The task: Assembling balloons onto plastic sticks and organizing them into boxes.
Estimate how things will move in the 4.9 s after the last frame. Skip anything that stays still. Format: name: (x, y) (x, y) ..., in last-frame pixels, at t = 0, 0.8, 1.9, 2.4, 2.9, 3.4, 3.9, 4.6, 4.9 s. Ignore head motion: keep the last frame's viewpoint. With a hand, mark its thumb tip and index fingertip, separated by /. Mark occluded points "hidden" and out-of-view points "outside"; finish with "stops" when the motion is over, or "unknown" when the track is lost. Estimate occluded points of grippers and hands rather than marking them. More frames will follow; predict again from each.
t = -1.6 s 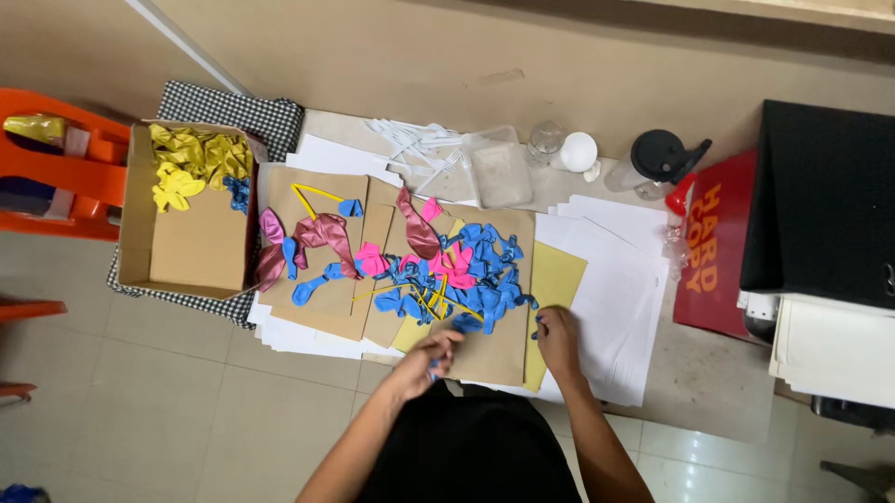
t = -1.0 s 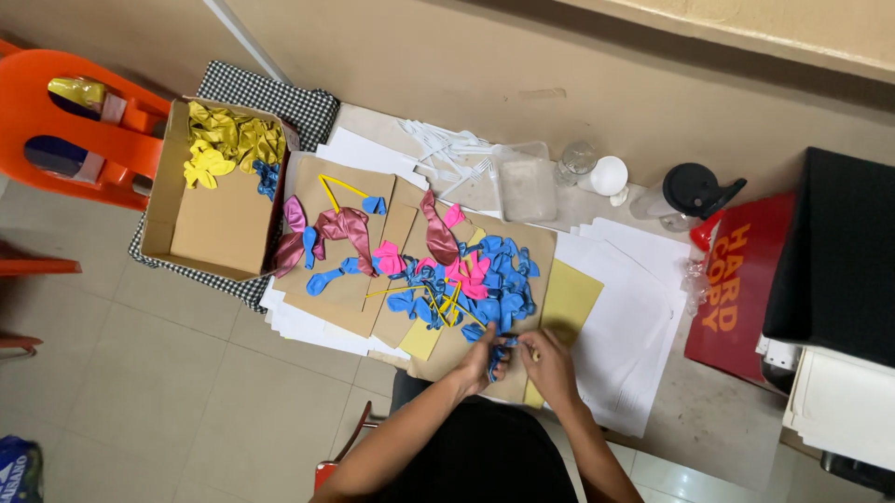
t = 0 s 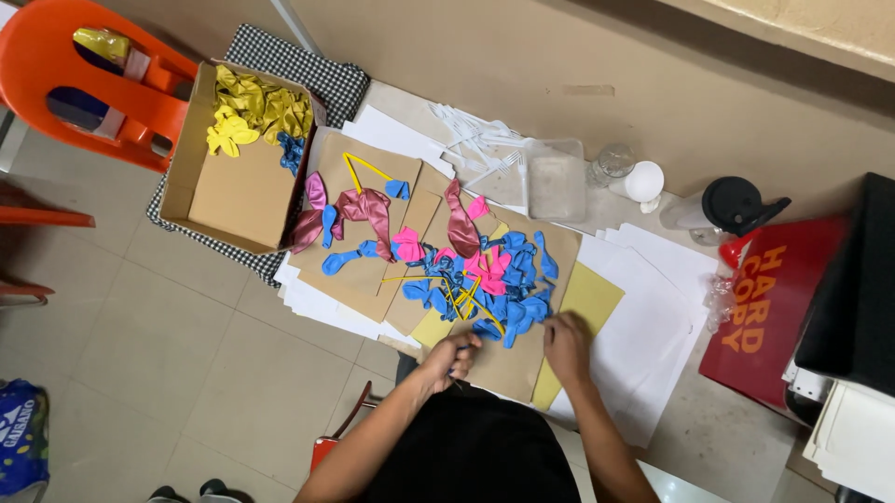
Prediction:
bunch of metallic blue balloons: (460, 362) (479, 373) (454, 359) (465, 391) (452, 359) (440, 330) (428, 302) (458, 359) (455, 354)
pile of light blue balloons: (520, 293) (520, 293) (520, 293) (520, 293) (520, 293) (520, 293) (522, 313) (503, 336) (503, 336)
left hand: (471, 339)/(475, 345) (486, 340)/(484, 359) (467, 337)/(464, 353) (476, 371)/(478, 391) (461, 337)/(466, 354) (467, 284)/(453, 274) (425, 288)/(430, 295) (457, 332)/(475, 331) (452, 326)/(461, 336)
right hand: (550, 324)/(550, 322) (534, 371)/(541, 365) (530, 311)/(540, 311) (550, 312)/(560, 313) (554, 309)/(553, 307) (525, 323)/(532, 317) (539, 330)/(540, 326) (451, 363)/(450, 347) (462, 340)/(456, 335)

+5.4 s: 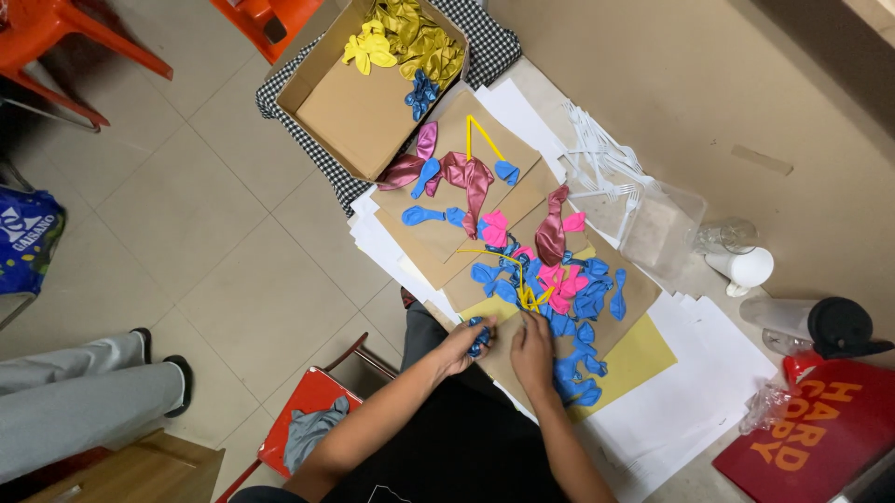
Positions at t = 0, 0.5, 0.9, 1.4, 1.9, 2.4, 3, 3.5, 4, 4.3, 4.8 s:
bunch of metallic blue balloons: (480, 338) (503, 355) (484, 349) (511, 324) (523, 316) (481, 325) (504, 344) (540, 359) (522, 363) (515, 351) (507, 345)
pile of light blue balloons: (576, 356) (576, 356) (576, 356) (582, 346) (614, 366) stops
left hand: (493, 317)/(489, 325) (512, 326)/(521, 347) (496, 334)/(500, 341) (521, 326)/(514, 318) (528, 319)/(524, 306) (490, 331)/(486, 326) (510, 336)/(511, 340) (557, 328)/(564, 348) (534, 329)/(537, 342) (520, 325)/(525, 330) (513, 326)/(518, 335)
right hand: (521, 329)/(523, 312) (526, 365)/(527, 358) (556, 331)/(552, 324) (546, 357)/(562, 354) (610, 323)/(619, 321) (582, 353)/(588, 351) (603, 377)/(607, 377) (548, 373)/(551, 366) (541, 372)/(537, 351) (528, 355)/(534, 349) (538, 330)/(542, 321)

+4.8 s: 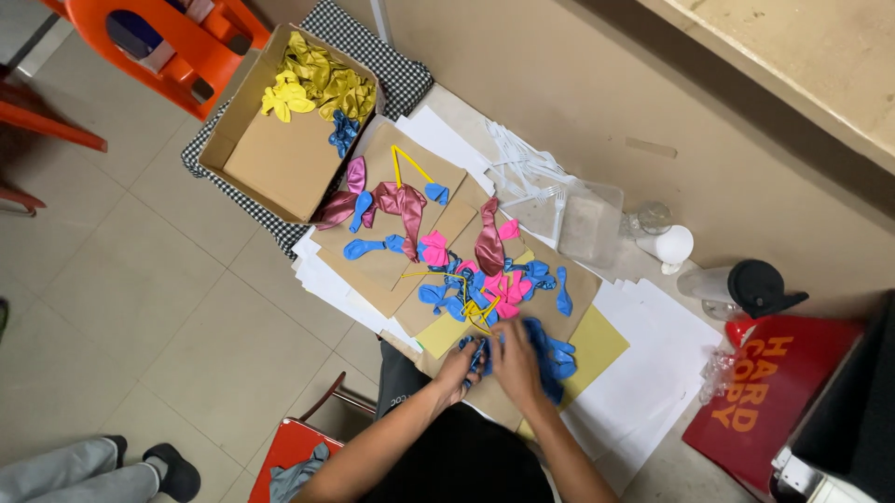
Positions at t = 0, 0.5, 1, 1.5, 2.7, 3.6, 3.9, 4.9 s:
bunch of metallic blue balloons: (474, 359) (465, 363) (456, 371) (462, 369) (375, 316) (247, 215) (280, 186) (271, 149)
left hand: (477, 339)/(482, 347) (473, 344)/(472, 359) (468, 361)/(473, 364) (476, 342)/(471, 364) (348, 285)/(359, 296) (205, 168)/(213, 176) (245, 138)/(251, 147) (241, 96)/(247, 116)
right hand: (496, 338)/(497, 329) (518, 340)/(515, 335) (552, 287)/(556, 280) (522, 285)/(526, 275) unknown

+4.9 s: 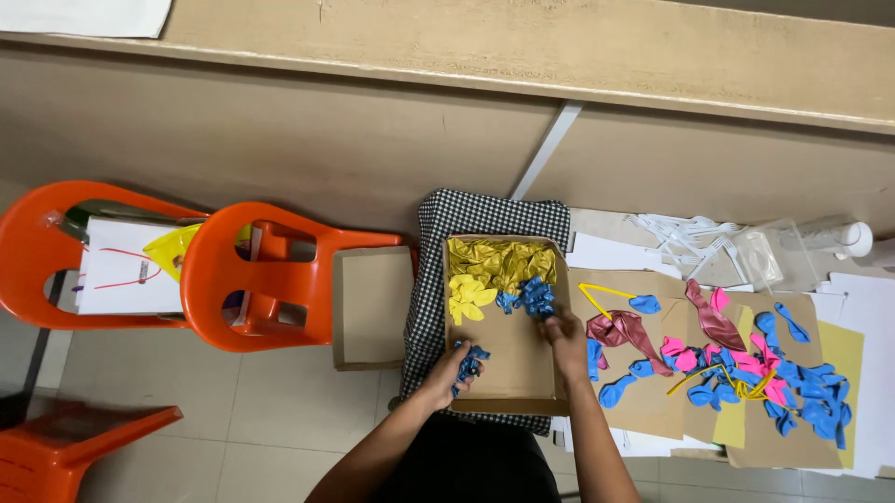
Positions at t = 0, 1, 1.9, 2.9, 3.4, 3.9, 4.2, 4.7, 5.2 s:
bunch of metallic blue balloons: (468, 365) (524, 297) stops
looped long yellow balloon: (748, 388) (748, 388) (748, 388) (748, 388) (748, 388) (748, 388) (748, 388) (772, 388) (796, 387)
left hand: (472, 347)/(484, 362) (497, 334)/(493, 315) (507, 354)/(506, 355) (512, 414)/(508, 417) outside outside outside (781, 407)/(817, 387) (847, 398)/(848, 382)
right hand: (544, 326)/(547, 313) (531, 356)/(523, 350) (518, 384)/(515, 371) (523, 400)/(513, 391) outside outside outside outside (867, 453)/(857, 435)

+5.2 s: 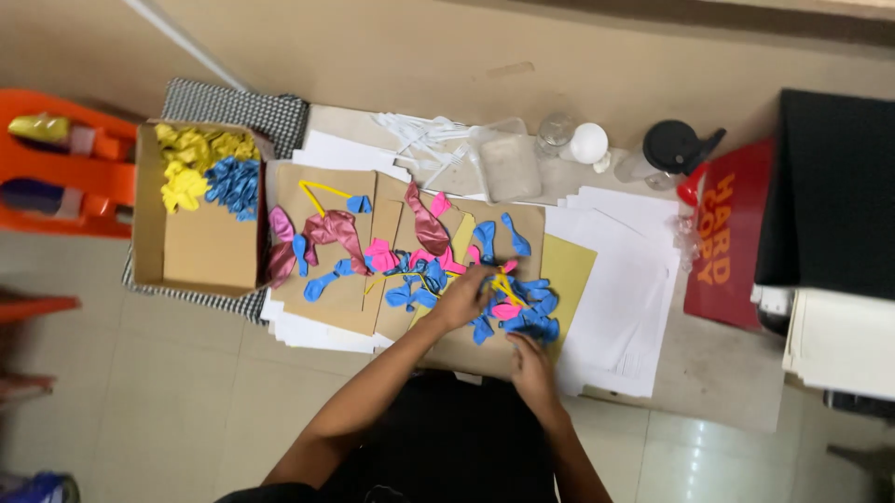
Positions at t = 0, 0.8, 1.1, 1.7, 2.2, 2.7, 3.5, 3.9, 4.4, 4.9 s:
small bunch of metallic blue balloons: hidden hidden hidden (397, 301) (383, 303) (370, 304) (369, 300) (368, 297) (372, 286) hidden
long yellow balloon: hidden (430, 286) (430, 286) (430, 286) (430, 286) (385, 281) (396, 275) (404, 277) stops
left hand: (489, 290)/(494, 275) (402, 313)/(399, 305) (390, 307)/(390, 300) (398, 293)/(399, 293) (382, 291)/(387, 282) (371, 278)/(376, 287) (381, 287)/(381, 271) (378, 293)/(375, 292) (382, 282)/(381, 276) (381, 257)/(376, 245)
right hand: (515, 349)/(511, 331) (545, 317)/(537, 316) (450, 294)/(444, 290) (476, 311)/(473, 306) (470, 287)/(467, 286) (372, 279)/(369, 270) (423, 284)/(425, 280) (466, 291)/(456, 299) (437, 271)/(450, 272) (486, 310)/(484, 320)

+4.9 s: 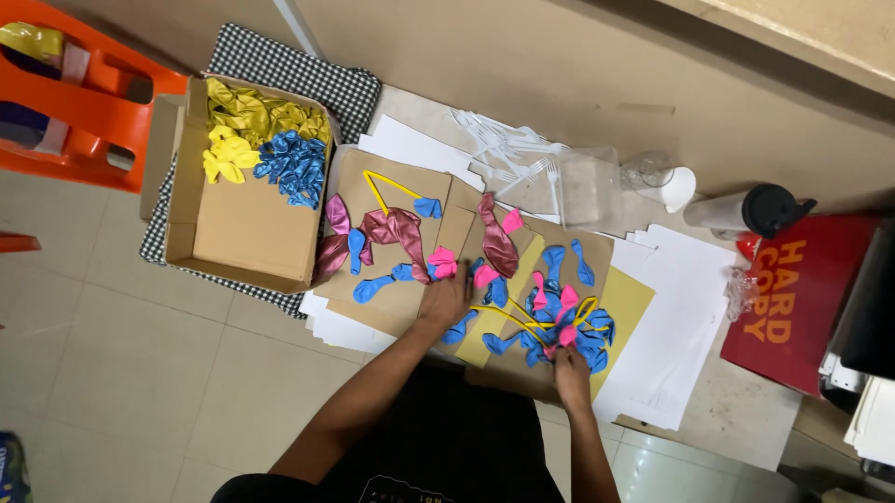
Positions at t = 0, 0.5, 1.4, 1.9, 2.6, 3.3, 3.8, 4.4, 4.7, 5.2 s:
small bunch of metallic blue balloons: hidden hidden hidden (466, 312) (465, 335) (435, 360) (427, 355) (458, 426) (475, 463) (289, 448)
left hand: (468, 284)/(462, 268) (473, 289)/(468, 282) (483, 301)/(483, 288) (476, 311)/(475, 303) (474, 316)/(463, 337) (446, 343)/(442, 348) (434, 332)/(431, 348) (441, 412)/(444, 422) (476, 410)/(484, 433) (310, 412)/(327, 416)
right hand: (560, 347)/(553, 355) (577, 296)/(577, 307) (601, 330)/(597, 333) (602, 328)/(592, 336) (592, 286)/(597, 296) (554, 323)/(556, 324) (539, 320)/(545, 319) (544, 358)/(539, 358) (469, 465)/(470, 456) (270, 484)/(271, 465)

